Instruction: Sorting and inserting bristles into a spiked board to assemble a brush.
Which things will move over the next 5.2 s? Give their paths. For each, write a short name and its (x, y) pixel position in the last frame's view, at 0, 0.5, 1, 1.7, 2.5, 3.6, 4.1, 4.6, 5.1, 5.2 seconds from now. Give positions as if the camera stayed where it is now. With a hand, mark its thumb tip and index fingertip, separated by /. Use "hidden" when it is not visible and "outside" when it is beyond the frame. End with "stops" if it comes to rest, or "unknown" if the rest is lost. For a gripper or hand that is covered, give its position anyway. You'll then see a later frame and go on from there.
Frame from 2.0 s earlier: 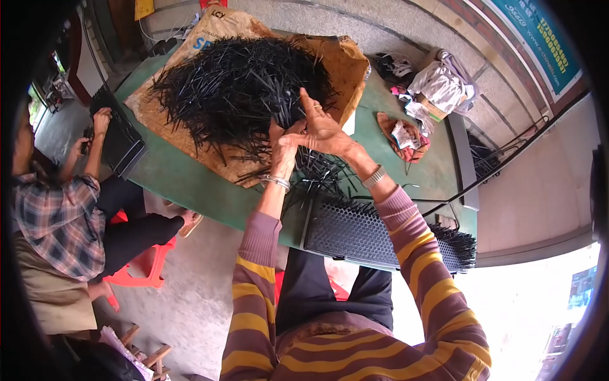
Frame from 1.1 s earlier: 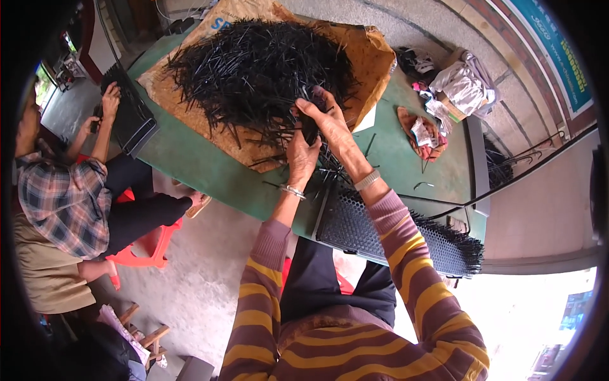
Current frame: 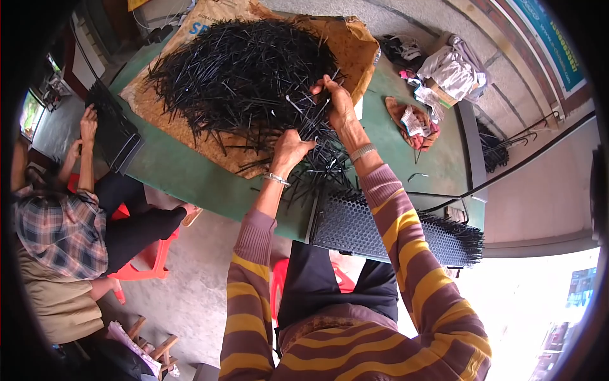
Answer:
bundle of black bristles: (306, 127) (283, 123) (273, 113) (277, 144) (277, 135) (262, 122) (288, 114) (283, 111) (277, 106) (276, 107)
left hand: (313, 142)/(305, 144) (293, 110)/(292, 122) (296, 118)/(292, 119) (287, 137)/(284, 135) (284, 121)/(280, 128) (275, 111)/(273, 121) (290, 94)/(299, 98) (273, 83)/(277, 88) (258, 83)/(262, 90) (260, 84)/(263, 90)
right hand: (325, 76)/(317, 83) (350, 46)/(340, 58) (280, 79)/(279, 84) (272, 118)/(267, 112) (310, 141)/(313, 140) (320, 124)/(328, 120) (298, 113)/(295, 109) (306, 107)/(293, 121) (290, 125)/(281, 130) (290, 125)/(281, 132)

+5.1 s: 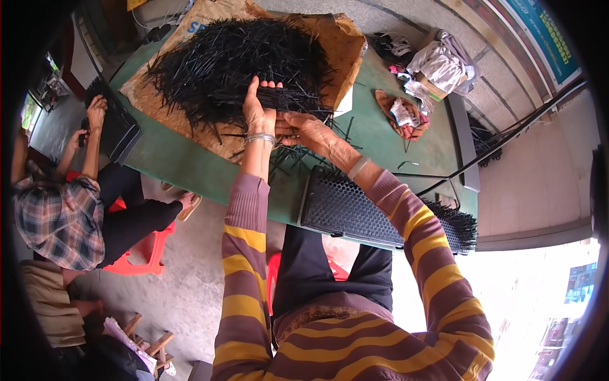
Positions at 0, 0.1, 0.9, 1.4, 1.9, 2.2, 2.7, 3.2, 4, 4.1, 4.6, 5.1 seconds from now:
bundle of black bristles: (271, 97) (270, 98) (282, 126) (254, 120) (240, 133) (247, 124) (269, 127) (269, 151) (278, 165) (279, 167) (272, 158) (267, 160)
left hand: (253, 75)/(258, 82) (255, 76)/(259, 82) (273, 101)/(285, 103) (249, 92)/(248, 100) (252, 114)/(249, 114) (261, 112)/(257, 114) (287, 137)/(274, 133) (283, 151)/(265, 139) (293, 161)/(277, 147) (294, 163)/(277, 151) (275, 155)/(275, 155) (277, 155)/(272, 148)
right hand: (283, 112)/(275, 118) (283, 113)/(275, 120) (282, 115)/(280, 105) (281, 190)/(262, 192) (278, 180)/(279, 173) (289, 175)/(292, 168) (256, 149)/(291, 103) (262, 132)/(265, 135) (275, 143)/(276, 148) (277, 142)/(277, 149) (283, 110)/(276, 122) (267, 137)/(266, 138)

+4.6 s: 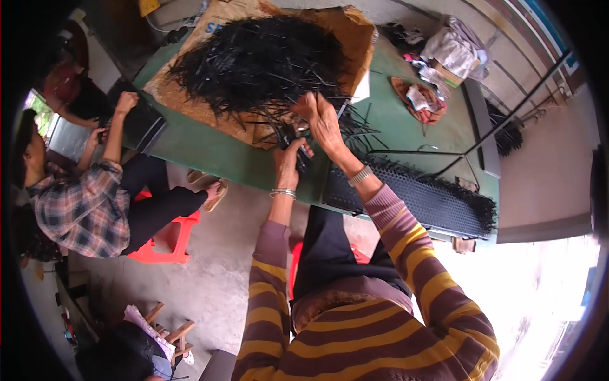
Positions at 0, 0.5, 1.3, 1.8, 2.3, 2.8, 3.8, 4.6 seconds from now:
bundle of black bristles: (293, 147) (288, 148) (293, 153) (300, 159) (301, 144) (420, 216) (426, 234) (428, 218)
left hand: (295, 143)/(295, 143) (297, 143)/(292, 138) (308, 149)/(294, 138) (309, 158)/(297, 148) (307, 134)/(310, 135) (434, 221)/(431, 225) (436, 242)/(433, 242) (436, 213)/(434, 218)
right hand: (300, 100)/(295, 112) (287, 126)/(286, 129) (295, 139)/(288, 136) (293, 137)/(294, 127) (359, 121)/(340, 120) (439, 213)/(430, 216) (450, 234)/(442, 235) (489, 216)/(490, 214)

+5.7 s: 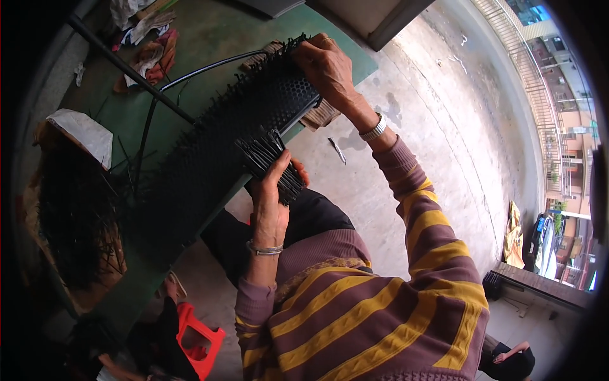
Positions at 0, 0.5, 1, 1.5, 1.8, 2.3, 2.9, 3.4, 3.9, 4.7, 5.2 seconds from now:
left hand: (285, 152)/(292, 158) (293, 148)/(298, 154) (295, 151)/(298, 154) (296, 152)/(299, 151) (288, 145)/(295, 146) (292, 146)/(296, 147) (289, 147)/(295, 153) (285, 149)/(291, 150) (292, 149)/(298, 155) (292, 145)/(296, 150) (295, 146)/(298, 146)
right hand: (300, 55)/(298, 51) (306, 64)/(296, 53) (301, 108)/(292, 96) (310, 123)/(311, 125) (338, 61)/(337, 60) (329, 57)/(327, 57) (324, 55)/(323, 55) (318, 53)/(318, 53) (310, 49)/(311, 47) (313, 69)/(310, 60) (293, 133)/(291, 129)

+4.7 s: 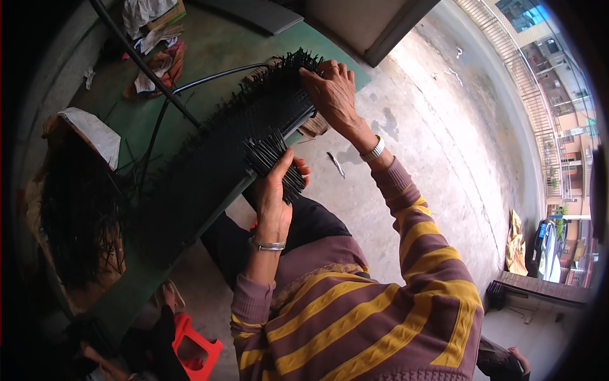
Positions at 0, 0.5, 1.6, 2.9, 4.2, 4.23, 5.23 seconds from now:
bundle of black bristles: (276, 164) (278, 167) (280, 159) (284, 165) (284, 162) (285, 161) (291, 161)
left hand: (287, 150)/(292, 155) (291, 151)/(294, 151) (299, 153)/(300, 150) (297, 156)/(303, 160) (299, 154)/(302, 154) (299, 154)/(302, 154) (304, 148)/(307, 152)
right hand: (307, 81)/(304, 73) (288, 138)/(287, 136) (302, 129)/(301, 131) (324, 67)/(324, 66) (304, 115)/(300, 114) (303, 125)/(299, 127) (322, 71)/(319, 68)

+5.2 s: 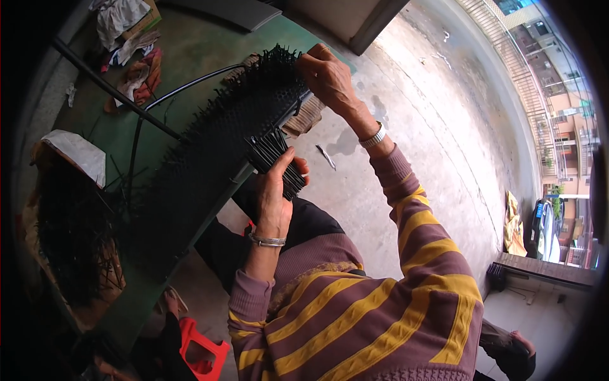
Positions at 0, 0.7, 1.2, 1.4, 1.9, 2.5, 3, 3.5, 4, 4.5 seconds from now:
bundle of black bristles: (277, 163) (276, 165) (279, 164) (280, 162) (281, 167) (272, 151) (266, 157) (268, 161) (268, 160) (259, 158)
left hand: (289, 149)/(293, 153) (290, 153)/(293, 154) (292, 151)/(296, 156) (293, 149)/(295, 155) (296, 154)/(297, 156) (279, 136)/(281, 132) (278, 150)/(274, 140) (281, 153)/(278, 145) (282, 153)/(281, 146) (272, 150)/(275, 150)
right hand: (304, 66)/(300, 63) (290, 130)/(290, 131) (313, 69)/(313, 69) (305, 71)/(306, 69) (298, 133)/(297, 135) (325, 66)/(325, 65) (317, 64)/(316, 64) (310, 68)/(309, 68) (293, 115)/(302, 108) (276, 139)/(270, 134)

